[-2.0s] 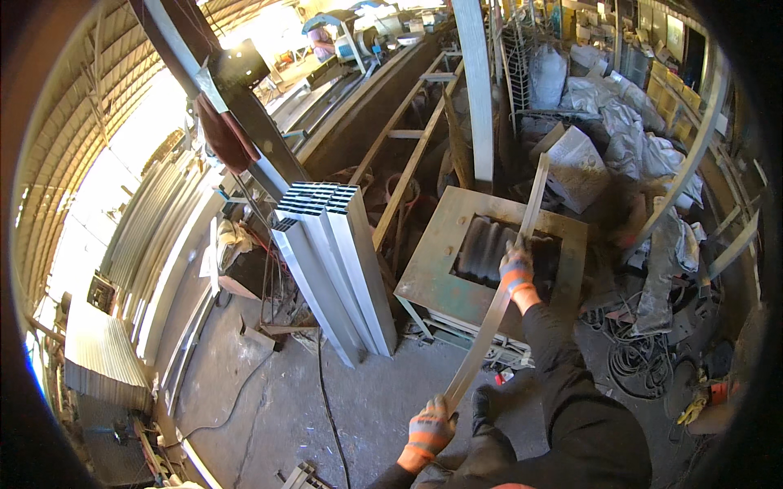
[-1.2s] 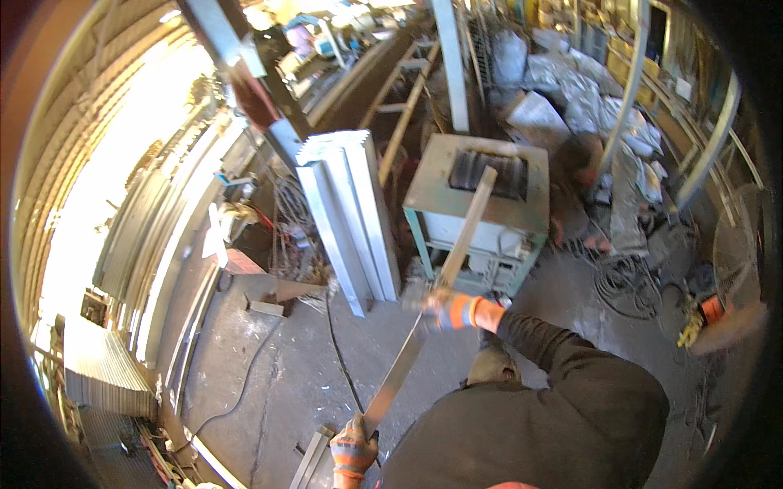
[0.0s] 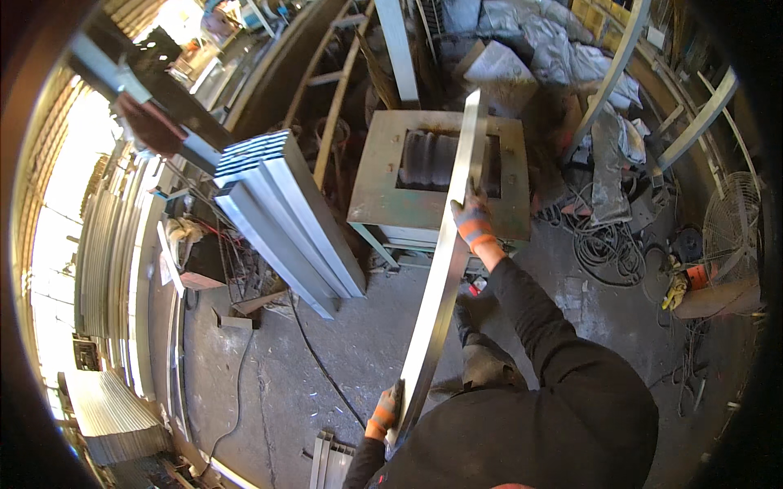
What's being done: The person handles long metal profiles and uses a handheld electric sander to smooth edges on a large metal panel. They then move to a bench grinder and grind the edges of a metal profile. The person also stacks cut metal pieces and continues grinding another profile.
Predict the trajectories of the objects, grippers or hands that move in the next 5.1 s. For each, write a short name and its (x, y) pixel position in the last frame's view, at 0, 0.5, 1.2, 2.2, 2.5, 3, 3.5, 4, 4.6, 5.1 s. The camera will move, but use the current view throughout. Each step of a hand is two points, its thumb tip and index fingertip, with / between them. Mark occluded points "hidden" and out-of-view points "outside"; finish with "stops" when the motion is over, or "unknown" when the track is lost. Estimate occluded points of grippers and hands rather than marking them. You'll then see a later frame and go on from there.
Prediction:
pair of long silver metal profiles: (449, 263) (459, 187) (440, 306) (455, 178) (450, 207) (427, 327) (435, 262) (452, 181) (432, 301) (429, 301)
left hand: (398, 381)/(406, 386) (435, 263)/(454, 277) (403, 412)/(418, 429) (448, 257)/(438, 263) (434, 307)/(423, 310) (405, 438)/(396, 435) (421, 397)/(399, 389) (450, 271)/(432, 261) (415, 431)/(399, 426) (402, 431)/(398, 431)
right hand: (452, 200)/(472, 174) (454, 112)/(459, 98) (437, 242)/(449, 216) (442, 124)/(451, 111) (440, 154)/(445, 140) (416, 286)/(420, 266) (428, 210)/(437, 184) (451, 121)/(453, 107) (429, 249)/(431, 232) (438, 266)/(437, 244)

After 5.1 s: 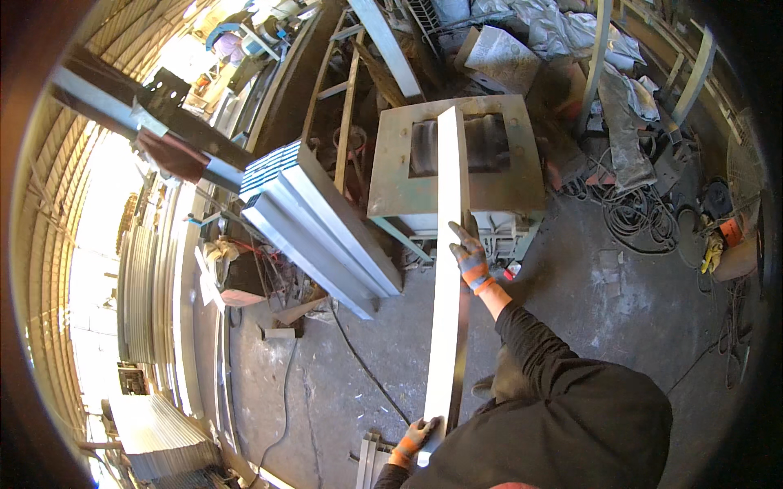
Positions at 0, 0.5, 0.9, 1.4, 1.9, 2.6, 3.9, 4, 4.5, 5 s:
pair of long silver metal profiles: (450, 281) (459, 158) (456, 204) (438, 341) (434, 368) (437, 384) (451, 299) (455, 260) (465, 156) (462, 207)
left hand: (434, 418)/(432, 420) (458, 238)/(447, 252) (444, 313)/(441, 307) (423, 443)/(411, 443) (406, 473)/(399, 470) (402, 472)/(414, 472) (428, 400)/(423, 411) (440, 369)/(434, 381) (457, 219)/(457, 237) (446, 307)/(446, 314)
right hand: (454, 244)/(449, 222) (437, 116)/(445, 103) (440, 160)/(445, 143) (422, 293)/(430, 262) (424, 357)/(450, 329) (454, 352)/(434, 355) (453, 242)/(465, 215) (447, 217)/(451, 189) (448, 108)/(451, 96) (446, 162)/(450, 143)

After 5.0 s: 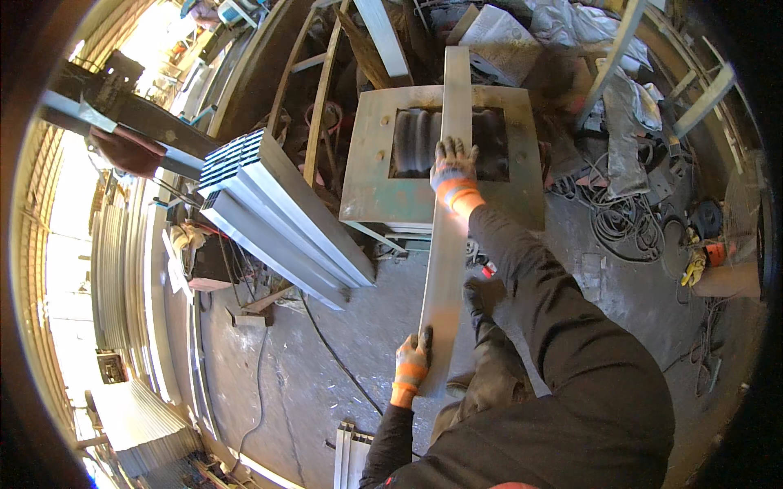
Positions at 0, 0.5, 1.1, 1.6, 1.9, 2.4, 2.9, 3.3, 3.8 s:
pair of long silver metal profiles: (450, 222) (430, 365) (444, 242) (456, 167) (449, 219) (424, 360) (305, 474) (192, 389) (435, 266)
left hand: (427, 335)/(425, 338) (408, 451)/(403, 449) (422, 379)/(416, 374) (444, 261)/(447, 245) (430, 344)/(435, 331) (407, 456)/(400, 448) outside (346, 470)/(308, 465) (411, 408)/(402, 407)
right hand: (435, 165)/(441, 142) (416, 324)/(427, 289) (449, 198)/(457, 171) (450, 126)/(437, 105) (430, 170)/(437, 148) (405, 328)/(417, 297) (325, 438)/(305, 431) (226, 447)/(209, 424) (430, 214)/(443, 186)

